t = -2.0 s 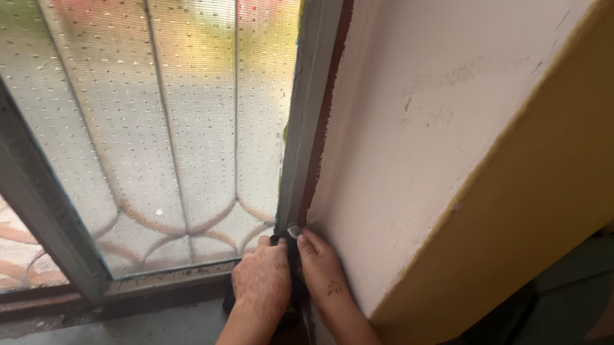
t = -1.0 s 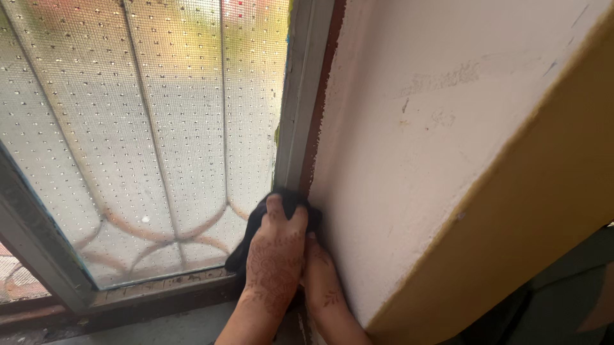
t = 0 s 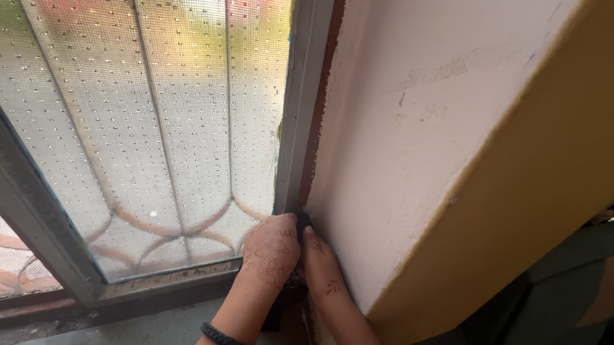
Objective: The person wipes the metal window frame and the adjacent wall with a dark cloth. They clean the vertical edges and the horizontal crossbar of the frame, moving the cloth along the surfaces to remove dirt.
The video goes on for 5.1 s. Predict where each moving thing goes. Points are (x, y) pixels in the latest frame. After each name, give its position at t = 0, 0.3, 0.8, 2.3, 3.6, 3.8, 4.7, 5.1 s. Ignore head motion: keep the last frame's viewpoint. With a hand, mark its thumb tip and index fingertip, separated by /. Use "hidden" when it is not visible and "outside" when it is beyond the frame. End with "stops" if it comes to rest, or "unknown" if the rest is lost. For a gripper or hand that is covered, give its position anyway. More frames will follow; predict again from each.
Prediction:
dark cloth: (296, 254) (300, 255) (286, 272) (292, 211) (296, 228) (282, 241) (271, 235) (279, 232)
left hand: (288, 237)/(289, 233) (293, 231)/(289, 232) (284, 231)/(296, 222) (290, 221)/(307, 183) (291, 231)/(306, 199) (266, 233)/(269, 203) (273, 201)/(276, 189) (291, 199)/(286, 179)
right hand: (311, 229)/(290, 234) (311, 230)/(290, 235) (308, 230)/(290, 236) (332, 199)/(317, 193) (311, 219)/(301, 215) (298, 223)/(314, 203) (304, 197)/(295, 187) (292, 202)/(283, 190)

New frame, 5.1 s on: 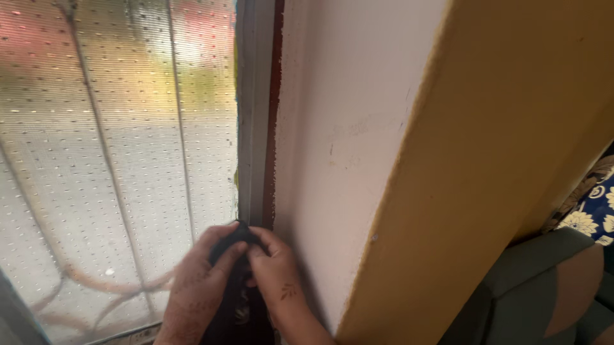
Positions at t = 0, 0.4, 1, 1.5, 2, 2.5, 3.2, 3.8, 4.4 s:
dark cloth: (235, 278) (225, 232) (240, 269) (238, 244) (231, 286) (239, 221) (236, 225) (239, 266) (239, 297)
left hand: (243, 244)/(239, 224) (233, 196)/(218, 168) (242, 264)/(240, 236) (242, 209)/(237, 189) (237, 267)/(235, 246) (244, 189)/(236, 171) (243, 157)/(236, 142) (239, 242)/(236, 223) (240, 285)/(239, 264)
right hand: (248, 245)/(239, 234) (256, 234)/(255, 220) (263, 254)/(259, 229) (266, 267)/(258, 234) (241, 248)/(249, 212) (249, 245)/(254, 220) (248, 247)/(250, 225) (253, 259)/(255, 244) (255, 264)/(264, 273)

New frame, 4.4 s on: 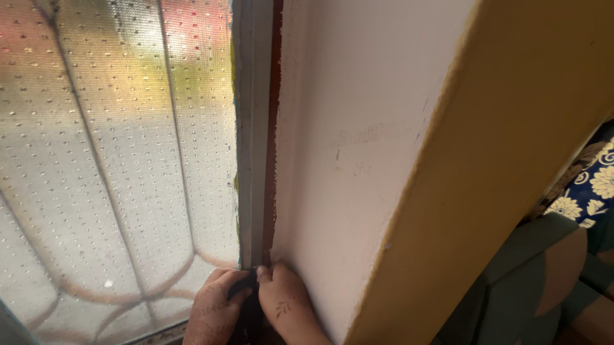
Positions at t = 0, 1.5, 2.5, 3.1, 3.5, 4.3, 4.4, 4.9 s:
dark cloth: (248, 303) (252, 284) (247, 298) (247, 294) (248, 279) (254, 288) (252, 292) (248, 305)
left hand: (248, 291)/(246, 269) (250, 283)/(249, 260) (244, 276)/(236, 259) (249, 288)/(238, 264) (245, 264)/(238, 244) (250, 273)/(243, 258) (249, 282)/(243, 263) (246, 284)/(240, 273)
right hand: (262, 268)/(271, 277) (259, 290)/(253, 282) (261, 287)/(254, 289) (264, 292)/(253, 271) (259, 288)/(256, 271) (266, 294)/(257, 275) (263, 289)/(253, 279) (264, 289)/(251, 279)

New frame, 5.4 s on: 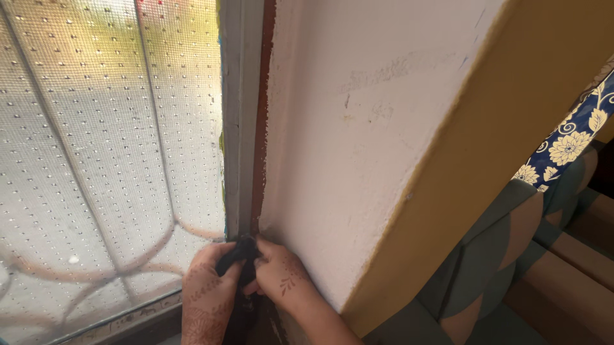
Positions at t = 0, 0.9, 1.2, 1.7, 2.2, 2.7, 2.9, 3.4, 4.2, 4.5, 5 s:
dark cloth: (243, 276) (247, 227) (246, 253) (246, 226) (246, 255) (243, 206) (244, 212) (245, 216) (242, 181) (235, 158) (243, 135)
left hand: (239, 259)/(232, 245) (243, 214)/(229, 189) (241, 242)/(227, 223) (241, 204)/(228, 187) (240, 242)/(227, 229) (240, 168)/(222, 152) (238, 187)/(222, 172) (241, 199)/(225, 184) (241, 166)/(224, 144) (229, 120)/(212, 93) (240, 119)/(224, 93)
right hand: (259, 260)/(243, 242) (253, 256)/(242, 238) (261, 260)/(246, 238) (265, 268)/(254, 236) (260, 258)/(245, 240) (255, 257)/(253, 227) (251, 240)/(253, 215) (266, 144)/(263, 122) (280, 144)/(265, 133) (306, 112)/(265, 106) (300, 62)/(270, 64)

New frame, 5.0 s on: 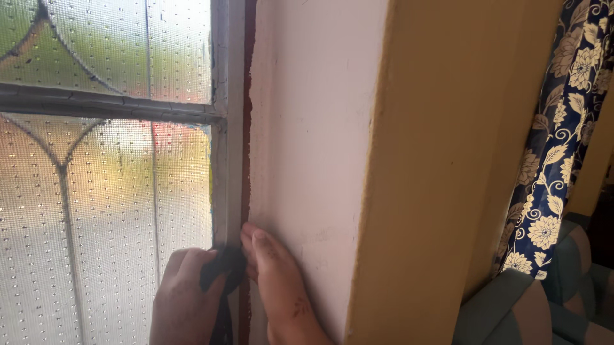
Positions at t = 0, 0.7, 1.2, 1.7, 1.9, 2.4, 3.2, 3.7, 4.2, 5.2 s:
dark cloth: (225, 283) (226, 275) (222, 301) (224, 301) (226, 317) (225, 294) (217, 243) (207, 208) (198, 185) (191, 166)
left hand: (224, 270)/(212, 252) (224, 260)/(210, 241) (221, 284)/(208, 272) (225, 294)/(212, 272) (224, 312)/(214, 288) (223, 271)/(213, 252) (191, 222)/(220, 210) (171, 202)/(166, 153) (160, 219)/(147, 159) (122, 137)/(124, 88)
right hand: (261, 232)/(245, 227) (261, 242)/(246, 235) (258, 251)/(244, 244) (250, 264)/(242, 256) (250, 267)/(241, 263) (250, 271)/(245, 268) (222, 245)/(231, 204) (220, 224)/(205, 185) (213, 147)/(216, 106) (205, 113)/(189, 69)

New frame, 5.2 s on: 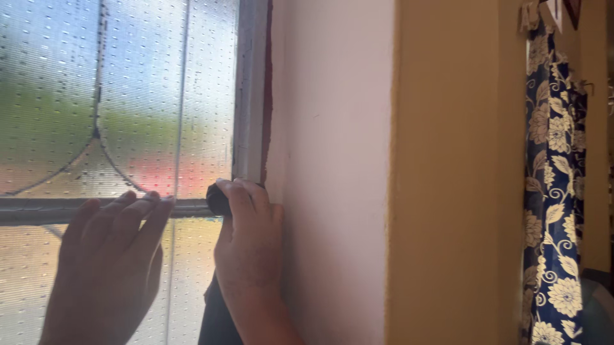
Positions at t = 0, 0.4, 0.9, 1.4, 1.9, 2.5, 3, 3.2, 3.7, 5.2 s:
dark cloth: (217, 268) (207, 280) (202, 292) (205, 285) (205, 290) (171, 309) (154, 317) (185, 314) (143, 307) (177, 293)
left hand: (154, 242)/(164, 199) (144, 242)/(158, 199) (137, 245)/(154, 201) (139, 239)/(155, 200) (138, 242)/(156, 199) (119, 248)/(144, 201) (137, 283)/(114, 204) (138, 284)/(112, 207) (125, 275)/(95, 205) (91, 235)/(109, 203)
right hand: (231, 215)/(221, 180) (224, 222)/(212, 189) (217, 224)/(213, 187) (214, 227)/(204, 187) (214, 236)/(201, 194) (197, 266)/(202, 222) (167, 266)/(177, 221) (214, 235)/(222, 203) (167, 227)/(167, 193) (189, 209)/(177, 185)

